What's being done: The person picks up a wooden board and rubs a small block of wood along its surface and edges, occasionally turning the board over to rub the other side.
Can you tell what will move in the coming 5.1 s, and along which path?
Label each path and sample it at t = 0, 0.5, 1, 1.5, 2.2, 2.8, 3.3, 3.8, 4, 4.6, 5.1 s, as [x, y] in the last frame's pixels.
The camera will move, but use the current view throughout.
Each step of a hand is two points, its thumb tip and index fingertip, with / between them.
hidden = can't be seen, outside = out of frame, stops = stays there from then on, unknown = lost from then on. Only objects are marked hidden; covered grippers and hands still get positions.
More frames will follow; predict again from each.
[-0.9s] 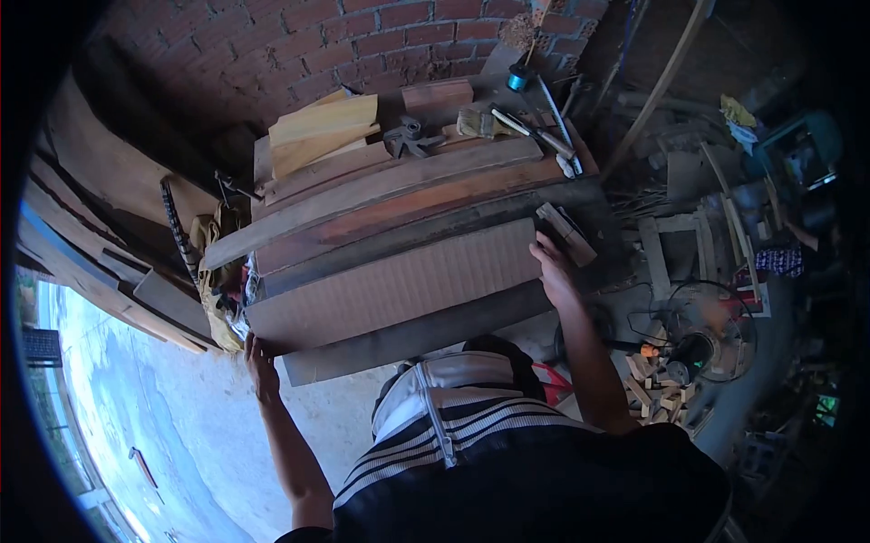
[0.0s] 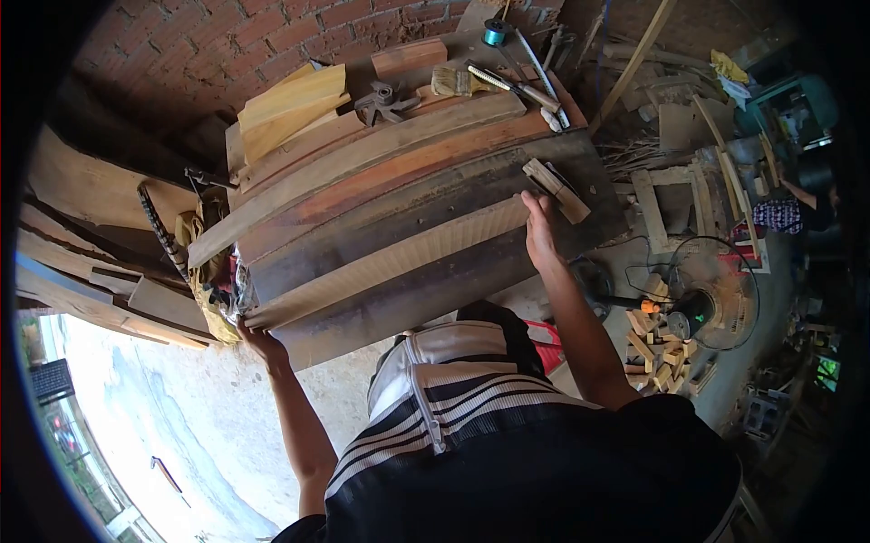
long ridged wooden board: [394, 259] [376, 270] [376, 269] [379, 266] [385, 247] [387, 241] [398, 253] [383, 257] [375, 258] [367, 250] [366, 256]
small wooden sanding block: [557, 190] [557, 190] [557, 190] [557, 190] [557, 190] [557, 190] [549, 183] [491, 190] [496, 192] [270, 279] [400, 239]
left hand: [239, 321]/[238, 308] [240, 323]/[247, 313] [236, 329]/[245, 314] [237, 328]/[238, 313] [245, 299]/[250, 300] [260, 292]/[261, 291] [295, 299]/[264, 300] [312, 309]/[263, 314] [315, 308]/[263, 311] [312, 309]/[262, 312] [290, 324]/[266, 309]

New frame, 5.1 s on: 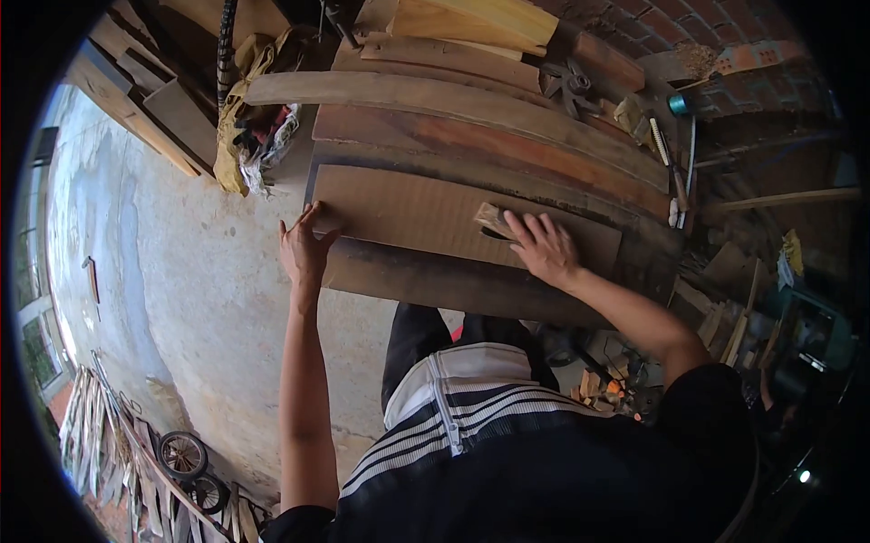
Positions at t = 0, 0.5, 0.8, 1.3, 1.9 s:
small wooden sanding block: [503, 224] [447, 241] [377, 234] [558, 245] [487, 200]
left hand: [332, 235]/[314, 203] [325, 235]/[307, 218] [293, 236]/[279, 209] [350, 229]/[314, 200] [375, 239]/[317, 199]
right hand: [518, 248]/[509, 215] [465, 262]/[449, 233] [398, 251]/[378, 221] [560, 273]/[571, 237] [493, 231]/[507, 194]

